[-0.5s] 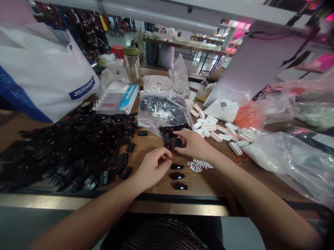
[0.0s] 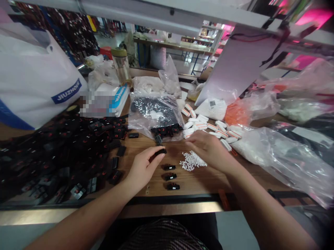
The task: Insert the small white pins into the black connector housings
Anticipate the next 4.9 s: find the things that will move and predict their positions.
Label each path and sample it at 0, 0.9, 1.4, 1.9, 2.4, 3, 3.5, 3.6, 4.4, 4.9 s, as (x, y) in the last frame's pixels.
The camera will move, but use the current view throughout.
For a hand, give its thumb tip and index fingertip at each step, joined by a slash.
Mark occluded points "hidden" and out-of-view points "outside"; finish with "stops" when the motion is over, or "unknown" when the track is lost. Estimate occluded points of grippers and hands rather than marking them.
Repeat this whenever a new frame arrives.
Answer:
black connector housing: (159, 153) (164, 157) (164, 157) (165, 158) (164, 158) (165, 159) (164, 158) (165, 158) stops
left hand: (162, 154)/(165, 149) (164, 158)/(168, 154) (164, 160)/(164, 157) (165, 160)/(167, 157) stops
right hand: (188, 143)/(183, 144) (211, 152)/(210, 156) (209, 153)/(208, 159) (173, 156)/(173, 158) (171, 155)/(171, 158) (170, 157)/(170, 160) (171, 160)/(168, 163) (175, 156)/(171, 159) (184, 147)/(187, 152) (188, 149)/(188, 154)

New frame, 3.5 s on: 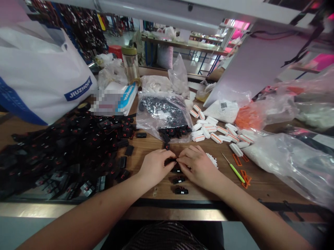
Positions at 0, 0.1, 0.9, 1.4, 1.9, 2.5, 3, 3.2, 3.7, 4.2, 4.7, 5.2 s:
right hand: (180, 163)/(176, 166) (184, 159)/(179, 162) (193, 149)/(196, 155) (197, 152)/(196, 157) (178, 159)/(178, 160) (178, 160)/(178, 163) (178, 160)/(176, 162) (178, 160)/(176, 162) (179, 162)/(177, 165) (179, 161)/(177, 164) (182, 164)/(175, 164) (230, 158)/(231, 161)

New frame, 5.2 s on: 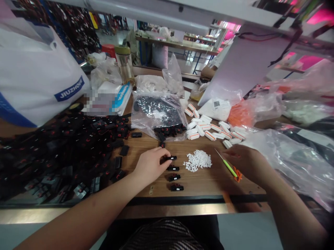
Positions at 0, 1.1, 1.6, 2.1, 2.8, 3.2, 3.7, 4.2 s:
black connector housing: (162, 144) (161, 146) (162, 150) (165, 150) (166, 153) (162, 151) stops
left hand: (169, 160)/(168, 159) (164, 147)/(159, 148) (155, 151)/(166, 147) (162, 152)/(166, 149) (164, 155)/(168, 153) (161, 153)/(166, 147) (154, 150)/(160, 153) (163, 152)/(167, 147)
right hand: (223, 154)/(223, 156) (208, 155)/(204, 155) (212, 155)/(207, 154) (216, 156)/(213, 158) (213, 155)/(213, 160) (212, 156)/(211, 158) (212, 156)/(211, 158) (210, 152)/(208, 153)

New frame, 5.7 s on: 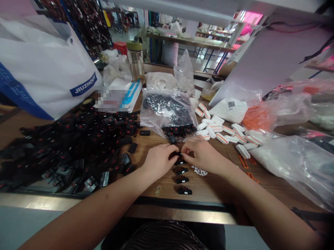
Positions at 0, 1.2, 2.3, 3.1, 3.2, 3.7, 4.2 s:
right hand: (185, 153)/(184, 155) (185, 155)/(184, 158) (228, 163)/(225, 167) (181, 151)/(182, 154) (182, 152)/(182, 155) (182, 155)/(181, 159) (232, 153)/(225, 154)

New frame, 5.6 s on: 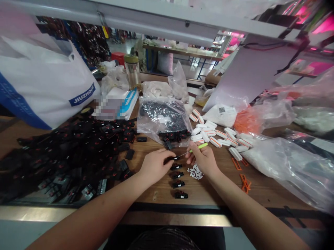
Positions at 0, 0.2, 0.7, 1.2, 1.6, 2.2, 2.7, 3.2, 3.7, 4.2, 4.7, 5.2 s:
green-handled pick tool: (195, 149) (195, 149) (194, 153) (195, 152) (195, 152) (193, 152) (201, 160) (199, 161) (199, 166) (199, 163) (201, 163) (198, 162)
left hand: (172, 161)/(176, 157) (171, 161)/(176, 157) (172, 161)/(176, 158) (172, 161)/(176, 158) (172, 161)/(176, 157) (172, 160)/(176, 157) (173, 168)/(174, 165) (174, 169)/(177, 166) stops
right hand: (190, 141)/(188, 151) (188, 142)/(186, 152) (187, 148)/(186, 157) (189, 145)/(186, 155) (188, 145)/(186, 155) (185, 146)/(184, 156) (195, 148)/(192, 161) (193, 149)/(190, 163) (189, 157)/(189, 171) (191, 152)/(189, 167) (193, 152)/(190, 166) (189, 152)/(188, 166)

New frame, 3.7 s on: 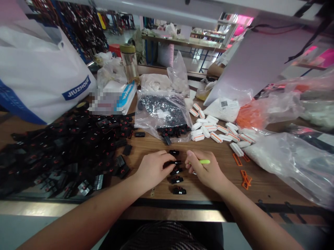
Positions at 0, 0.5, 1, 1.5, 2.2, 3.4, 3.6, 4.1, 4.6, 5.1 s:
black connector housing: (174, 162) (173, 162) (174, 162) (174, 162) (173, 158) (174, 155) stops
right hand: (188, 153)/(188, 167) (191, 148)/(188, 163) (192, 147)/(189, 162) (189, 147)/(187, 161) (193, 146)/(189, 160) (195, 153)/(191, 167) (195, 153)/(192, 167) (196, 153)/(192, 168) (192, 151)/(190, 166) (194, 153)/(191, 167)

